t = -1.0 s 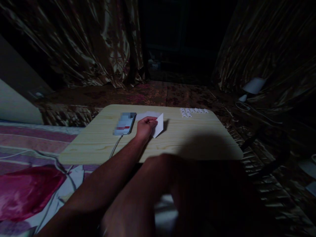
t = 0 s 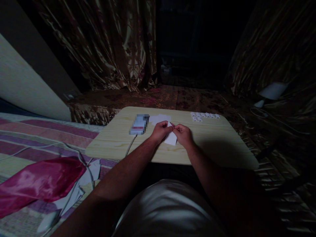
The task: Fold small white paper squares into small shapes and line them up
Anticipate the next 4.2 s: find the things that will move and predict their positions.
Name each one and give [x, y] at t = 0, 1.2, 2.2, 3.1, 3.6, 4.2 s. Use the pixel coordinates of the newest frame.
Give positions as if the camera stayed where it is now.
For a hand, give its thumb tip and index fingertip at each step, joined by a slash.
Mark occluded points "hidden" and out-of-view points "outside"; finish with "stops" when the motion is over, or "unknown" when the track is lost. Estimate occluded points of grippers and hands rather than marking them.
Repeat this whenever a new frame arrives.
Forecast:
left hand: [174, 128]/[173, 126] [171, 127]/[169, 125] [174, 128]/[172, 129] [170, 125]/[169, 127] [170, 123]/[167, 125] [176, 130]/[174, 125]
right hand: [173, 129]/[173, 131] [172, 131]/[172, 133] [173, 129]/[174, 131] [175, 131]/[174, 132] [181, 127]/[179, 128] [178, 127]/[178, 128]

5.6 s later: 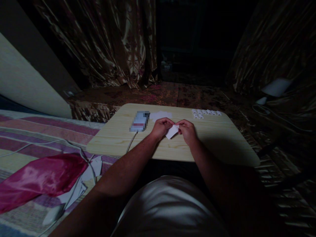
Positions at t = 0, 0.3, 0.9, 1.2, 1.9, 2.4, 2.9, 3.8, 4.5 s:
small folded white paper square: [172, 131] [172, 131] [172, 127] [172, 127] [175, 132] [177, 134] [178, 134] [177, 132] [179, 131]

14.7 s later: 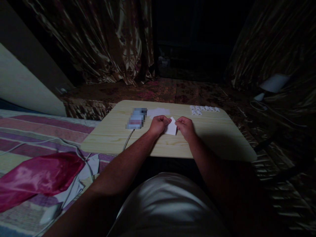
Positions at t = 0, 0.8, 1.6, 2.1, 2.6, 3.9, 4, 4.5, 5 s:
small folded white paper square: [171, 126] [171, 124] [172, 128] [170, 125] [170, 118] [169, 115] [170, 115] [169, 116] [171, 118]
left hand: [173, 120]/[168, 123] [167, 114]/[167, 119] [173, 123]/[171, 124] [172, 120]/[169, 121] [175, 123]/[172, 121] [174, 122]/[171, 125] [174, 123]/[171, 126] [174, 124]/[170, 128] [175, 126]/[171, 128]

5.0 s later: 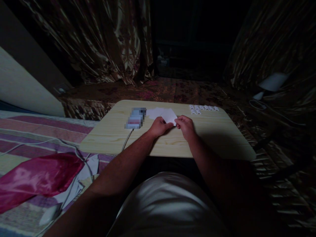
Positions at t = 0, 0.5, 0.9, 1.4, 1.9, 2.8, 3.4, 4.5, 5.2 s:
small folded white paper square: [170, 117] [171, 118] [172, 122] [172, 122] [171, 123] [170, 126] [169, 126] [172, 124] [174, 125]
left hand: [174, 125]/[171, 128] [173, 124]/[172, 124] [171, 120]/[169, 117] [169, 121]/[170, 116] [167, 120]/[169, 117] [166, 118]/[167, 118] [168, 119]/[168, 114] [173, 124]/[172, 123] [173, 125]/[174, 122]
right hand: [176, 119]/[177, 122] [175, 119]/[177, 121] [173, 122]/[173, 122] [173, 122]/[172, 121] [173, 123]/[170, 118] [171, 123]/[170, 121] [169, 126]/[171, 124] unknown

